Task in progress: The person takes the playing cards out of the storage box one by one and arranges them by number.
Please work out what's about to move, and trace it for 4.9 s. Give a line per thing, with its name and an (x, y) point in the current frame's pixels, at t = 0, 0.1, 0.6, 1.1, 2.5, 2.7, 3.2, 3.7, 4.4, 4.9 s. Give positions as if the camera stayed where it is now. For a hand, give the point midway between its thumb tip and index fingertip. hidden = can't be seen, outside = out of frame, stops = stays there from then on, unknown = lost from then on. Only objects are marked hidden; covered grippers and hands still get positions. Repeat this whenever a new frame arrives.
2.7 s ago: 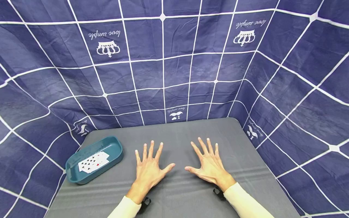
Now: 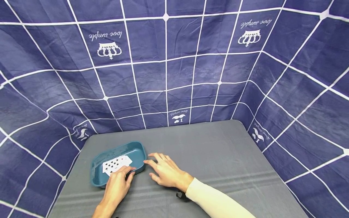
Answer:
teal plastic storage box: (118, 163) (120, 163) (127, 163) (134, 164) (143, 165) stops
nine of spades card: (112, 165) (114, 165) (122, 163) (129, 163) (135, 164) (134, 163) (134, 163) (134, 164) (136, 165) (138, 166)
left hand: (132, 173) (133, 174) (140, 177) (146, 180) (126, 167) stops
right hand: (143, 170) (142, 170) (146, 173) (152, 176) (154, 174) (150, 169) (139, 167) (132, 167) (133, 171) (133, 173)

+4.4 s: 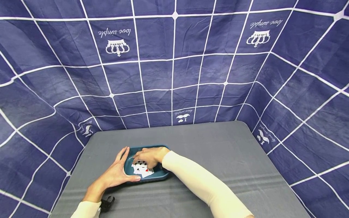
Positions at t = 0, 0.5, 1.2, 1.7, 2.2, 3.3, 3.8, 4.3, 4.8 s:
nine of spades card: (141, 163) (142, 164) (148, 159) (157, 154) (170, 156) (186, 169) (186, 175) stops
right hand: (137, 169) (137, 172) (141, 165) (149, 159) (164, 160) (180, 174) (180, 180) (180, 180) (178, 176)

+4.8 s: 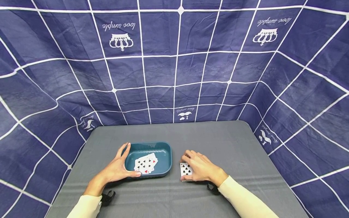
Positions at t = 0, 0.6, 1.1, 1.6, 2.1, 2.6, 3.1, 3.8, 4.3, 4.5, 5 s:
eight of spades card: (145, 163) (145, 163) (145, 163) (145, 163) (143, 166) (144, 164) (145, 163) (144, 161) (146, 159) (146, 157) (148, 154)
right hand: (179, 174) (164, 164) (149, 161) (140, 166) (140, 171) (142, 169) (142, 168) (139, 165) (140, 164) (142, 163) (143, 158)

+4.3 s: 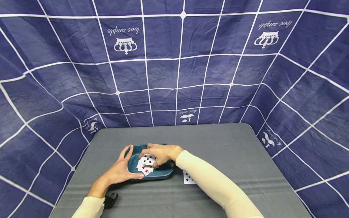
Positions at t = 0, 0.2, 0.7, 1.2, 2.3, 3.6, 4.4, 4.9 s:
eight of spades card: (148, 160) (149, 159) (151, 155) (158, 151) (177, 145) (186, 153) stops
right hand: (143, 166) (144, 164) (146, 159) (150, 156) (171, 148) (180, 156) (179, 155) (180, 148)

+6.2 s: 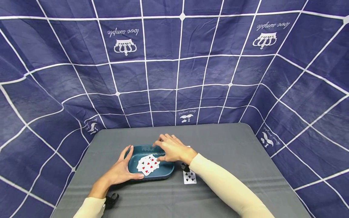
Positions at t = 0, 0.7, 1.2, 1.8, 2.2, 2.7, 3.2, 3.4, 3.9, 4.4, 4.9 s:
seven of hearts card: (149, 165) (149, 165) (148, 167) (148, 168) (147, 166) (149, 159) (153, 154) (155, 150) (162, 144) (171, 138) (179, 135)
right hand: (152, 155) (145, 166) (146, 171) (149, 171) (148, 168) (143, 163) (146, 157) (148, 154) (157, 148) (165, 142) (173, 138)

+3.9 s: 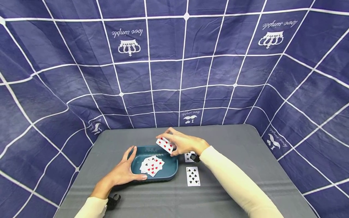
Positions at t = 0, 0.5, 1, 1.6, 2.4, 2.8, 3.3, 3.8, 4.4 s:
seven of hearts card: (165, 145) (174, 139) (183, 136) (187, 136) stops
right hand: (161, 149) (169, 142) (176, 139) (181, 138) (182, 138) (182, 138) (183, 138) (183, 138) (179, 136)

